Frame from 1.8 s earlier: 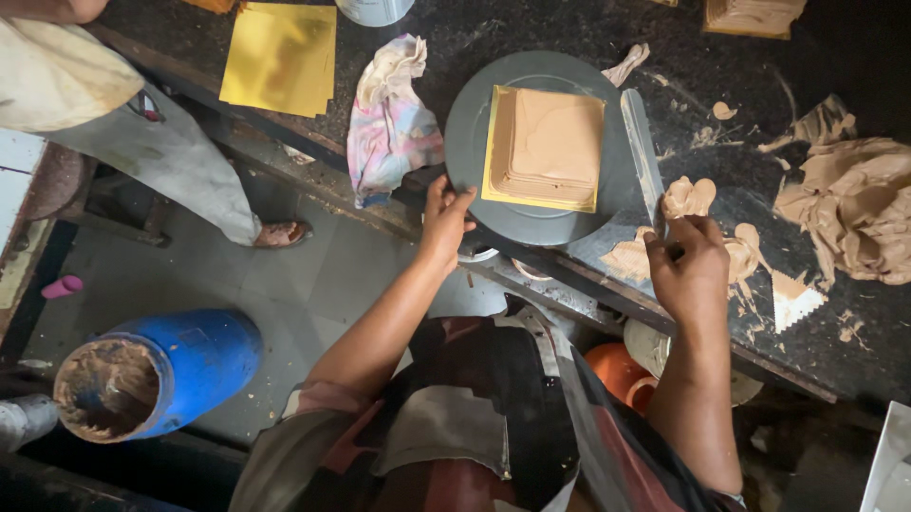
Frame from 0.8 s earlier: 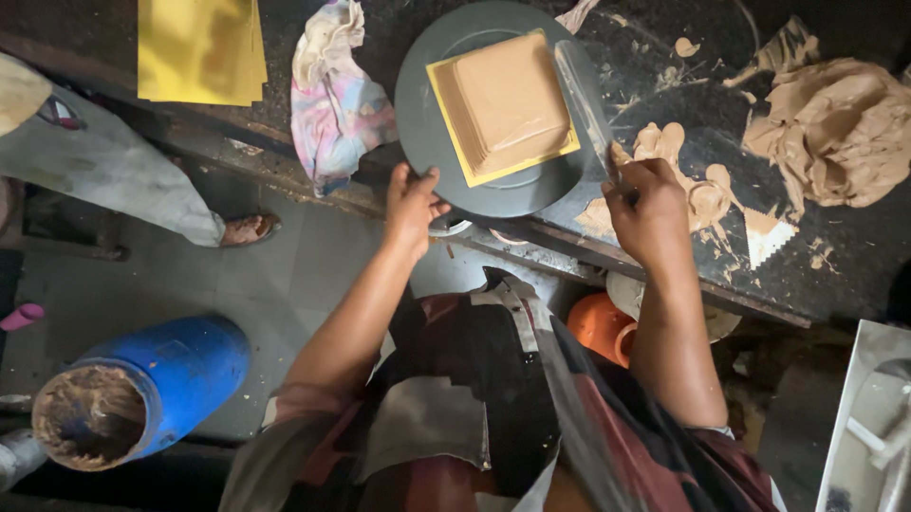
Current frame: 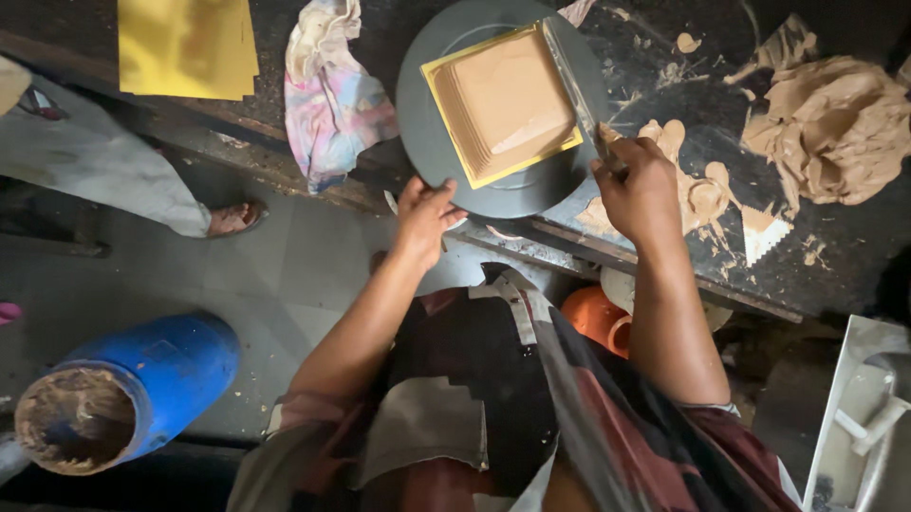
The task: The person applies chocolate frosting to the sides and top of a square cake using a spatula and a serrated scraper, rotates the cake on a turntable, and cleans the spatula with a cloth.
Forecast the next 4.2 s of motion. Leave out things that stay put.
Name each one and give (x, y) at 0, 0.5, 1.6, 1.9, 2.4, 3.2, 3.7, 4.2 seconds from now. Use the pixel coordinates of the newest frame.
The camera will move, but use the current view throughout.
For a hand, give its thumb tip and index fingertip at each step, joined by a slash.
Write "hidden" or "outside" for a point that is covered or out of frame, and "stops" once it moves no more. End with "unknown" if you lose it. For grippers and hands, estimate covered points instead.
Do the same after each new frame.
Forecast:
square frosted cake on gold board: (503, 102) (497, 102) (359, 95) stops
round grey cake turntable: (503, 108) (501, 106) (359, 102) stops
long metal icing spatula: (575, 97) (551, 96) (679, 197) (581, 171) (468, 128) stops
pink, blue and white cloth: (333, 97) (333, 97) (333, 97) (333, 97) (333, 97) (249, 93) (240, 103) (156, 84)
left hand: (450, 183)/(445, 176) (465, 192)/(454, 190) (557, 263)/(544, 253) (524, 237)/(512, 224) (517, 253)/(517, 223) (286, 146)/(258, 136) (208, 100)/(209, 82) (148, 47)/(144, 56)
right hand: (596, 166)/(609, 148) (576, 172)/(585, 161) (703, 217)/(685, 218) (673, 251)/(701, 252) (744, 248)/(803, 255) (627, 174)/(691, 145) (389, 130)/(379, 73) (267, 151)/(228, 112)

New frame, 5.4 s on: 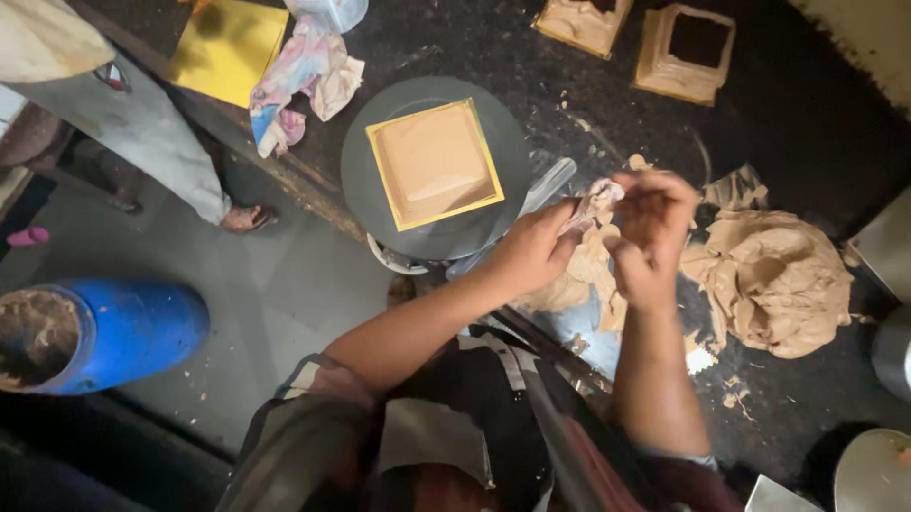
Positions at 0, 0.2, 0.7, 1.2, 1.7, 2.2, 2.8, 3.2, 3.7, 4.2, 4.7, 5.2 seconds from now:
square frosted cake on gold board: (434, 162) (434, 162) (434, 162) (434, 162) (434, 162) (434, 162) (434, 162) (505, 185) (501, 200) (485, 254) stops
round grey cake turntable: (434, 168) (434, 168) (434, 168) (434, 168) (434, 168) (434, 168) (434, 168) (505, 187) (499, 197) (485, 254) stops
small frosting piping bag: (595, 206) (623, 237) (624, 228) (617, 236) (625, 248) (629, 274) (653, 265) (705, 292) (617, 292) (542, 268) (535, 248) (740, 320)
left hand: (584, 236)/(590, 203) (586, 255)/(598, 229) (599, 257)/(602, 224) (584, 245)/(590, 238) (592, 257)/(593, 243) (596, 280)/(591, 274) (622, 261)/(629, 235) (406, 172)/(395, 155) (416, 242)/(424, 238) (453, 270)/(454, 233) (485, 282)/(490, 226) (496, 309)/(512, 256)
right hand: (618, 225)/(648, 187) (692, 196)/(707, 181) (716, 178)/(681, 169) (682, 189)/(656, 184) (690, 199)/(666, 197) (695, 240)/(681, 225) (717, 255)/(727, 224) (798, 261)/(722, 289) (670, 260)/(611, 286) (609, 240)/(547, 266) (607, 240)/(553, 266) (768, 300)/(728, 292)

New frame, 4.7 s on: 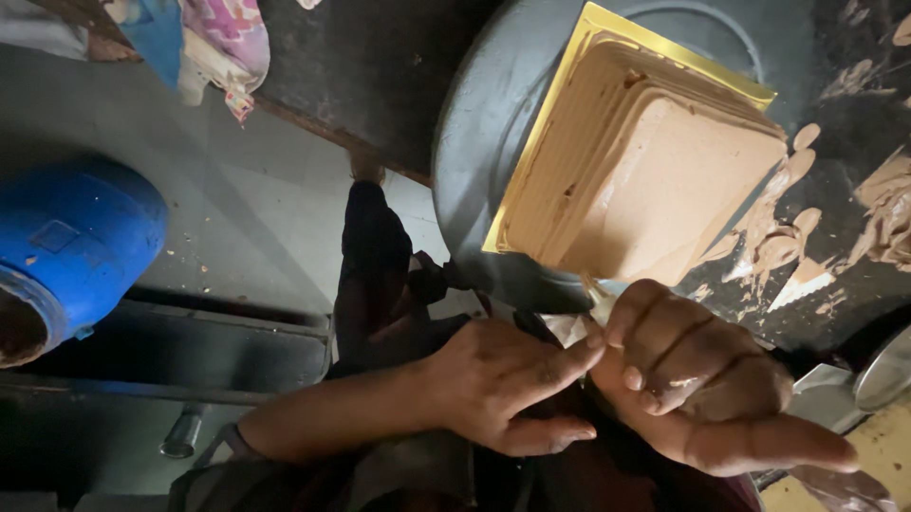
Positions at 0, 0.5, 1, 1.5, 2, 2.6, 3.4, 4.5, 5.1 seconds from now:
small frosting piping bag: (676, 370) (897, 322) (812, 284) (841, 308) (817, 271) (871, 333) (743, 256) (786, 258) (735, 251)
left hand: (584, 436)/(595, 335) (604, 476)/(641, 412) (727, 330)/(770, 306) (785, 299)/(773, 278) (761, 266)/(755, 239) (764, 299)/(767, 271) (758, 232)/(741, 232) (792, 251)/(792, 241) (742, 241)/(751, 232)
right hand: (857, 448)/(710, 418) outside/(906, 299) (834, 250)/(805, 245) (904, 301)/(877, 324) (873, 271)/(884, 274) outside/(863, 324) (741, 280)/(748, 272) (762, 272)/(774, 279) (748, 261)/(762, 266)

